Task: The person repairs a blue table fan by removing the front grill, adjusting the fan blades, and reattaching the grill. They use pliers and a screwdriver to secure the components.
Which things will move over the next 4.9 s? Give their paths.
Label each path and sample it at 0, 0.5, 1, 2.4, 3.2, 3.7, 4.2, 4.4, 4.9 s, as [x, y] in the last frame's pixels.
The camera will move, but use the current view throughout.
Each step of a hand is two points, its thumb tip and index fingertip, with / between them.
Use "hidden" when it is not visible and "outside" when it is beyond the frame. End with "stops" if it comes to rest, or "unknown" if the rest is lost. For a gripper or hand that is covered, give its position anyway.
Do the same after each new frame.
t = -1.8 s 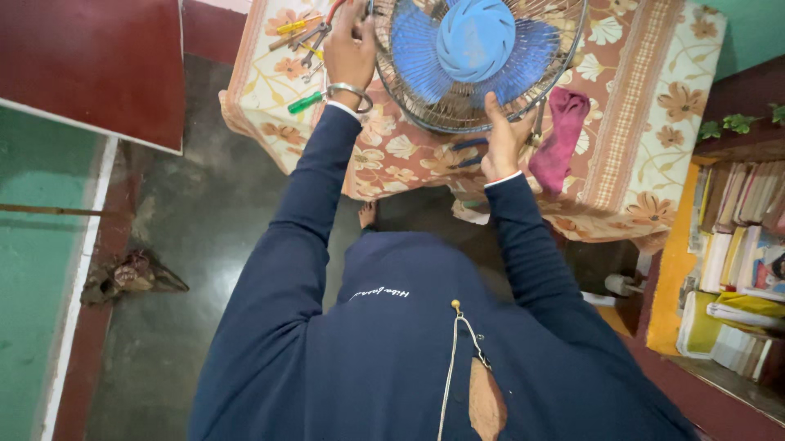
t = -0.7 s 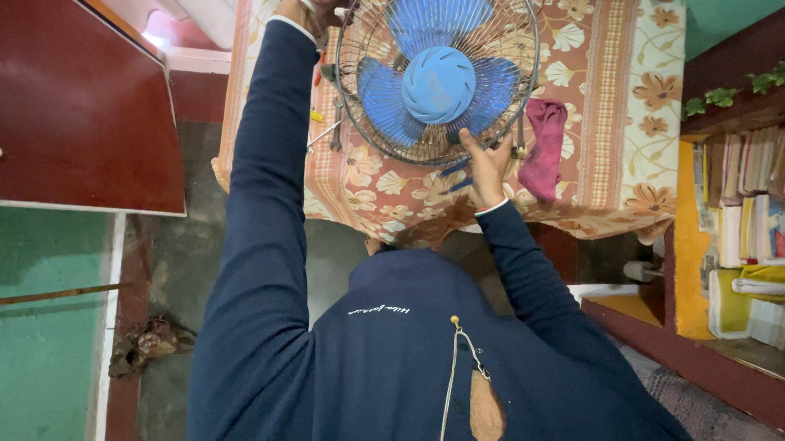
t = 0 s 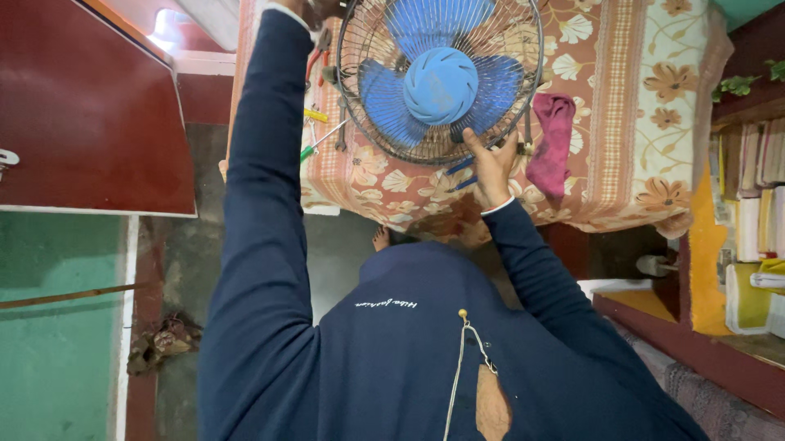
blue table fan: [440, 80] [441, 78] [446, 77] [425, 71] [416, 62] [435, 54] stops
left hand: [352, 15]/[335, 13] [338, 24]/[321, 17] [356, 9]/outside unknown
right hand: [467, 131]/[498, 113] [466, 131]/[501, 112] [467, 131]/[508, 111] [449, 126]/[491, 106] [441, 119]/[484, 99] [505, 71]/[567, 49] outside outside outside

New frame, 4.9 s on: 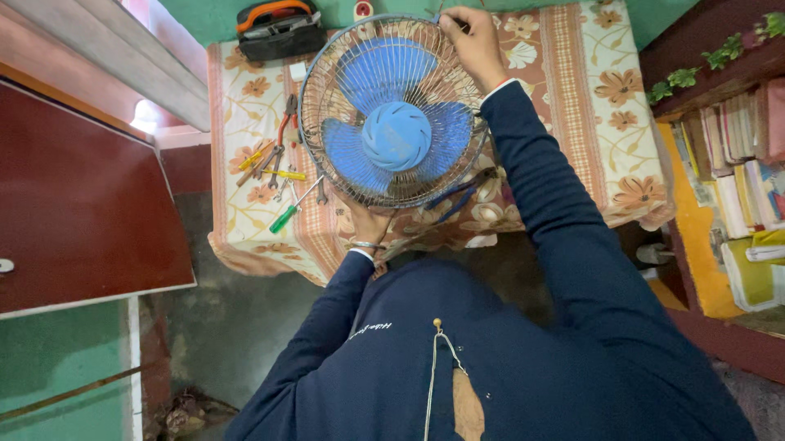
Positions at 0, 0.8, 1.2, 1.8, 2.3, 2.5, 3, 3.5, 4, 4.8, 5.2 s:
blue table fan: [395, 116] [386, 101] [382, 101] [374, 104] [377, 108] [377, 109] [376, 125] [369, 123] [378, 117] [377, 125] [377, 123]
green-handled screwdriver: [294, 207] [294, 207] [294, 207] [294, 207] [294, 207] [294, 207] [294, 207] [280, 208] [287, 218] [453, 209] [449, 192]
left hand: [401, 206]/[334, 189] [341, 178]/[301, 123] [307, 139]/[299, 87] [301, 134]/[299, 125] [304, 136]/[302, 126] [285, 140]/[288, 132] [276, 192]/[279, 181] [297, 204]/[283, 192] [297, 217]/[289, 214] [449, 187]/[472, 180] [443, 167]/[468, 164]
right hand: [443, 22]/[442, 21] [465, 56]/[471, 35] [455, 110]/[477, 82] [479, 58]/[464, 37] [460, 64]/[442, 46] [466, 70]/[453, 49] [495, 95]/[474, 75] [494, 93]/[480, 84] [470, 75]/[464, 78] stops

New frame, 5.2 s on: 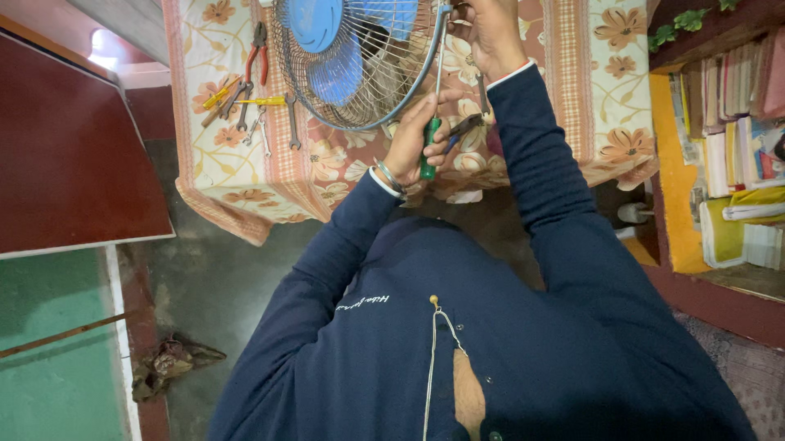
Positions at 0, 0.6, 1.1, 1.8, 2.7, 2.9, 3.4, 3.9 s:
left hand: [430, 96]/[458, 94] [431, 93]/[457, 91] [432, 94]/[454, 87] [434, 90]/[458, 82] [429, 120]/[449, 114] [438, 123]/[443, 113] [433, 115]/[446, 114] [430, 118]/[431, 111]
right hand: outside outside outside [436, 42]/outside [442, 39]/outside [443, 35]/outside [445, 33]/[462, 1] [444, 22]/[452, 17]

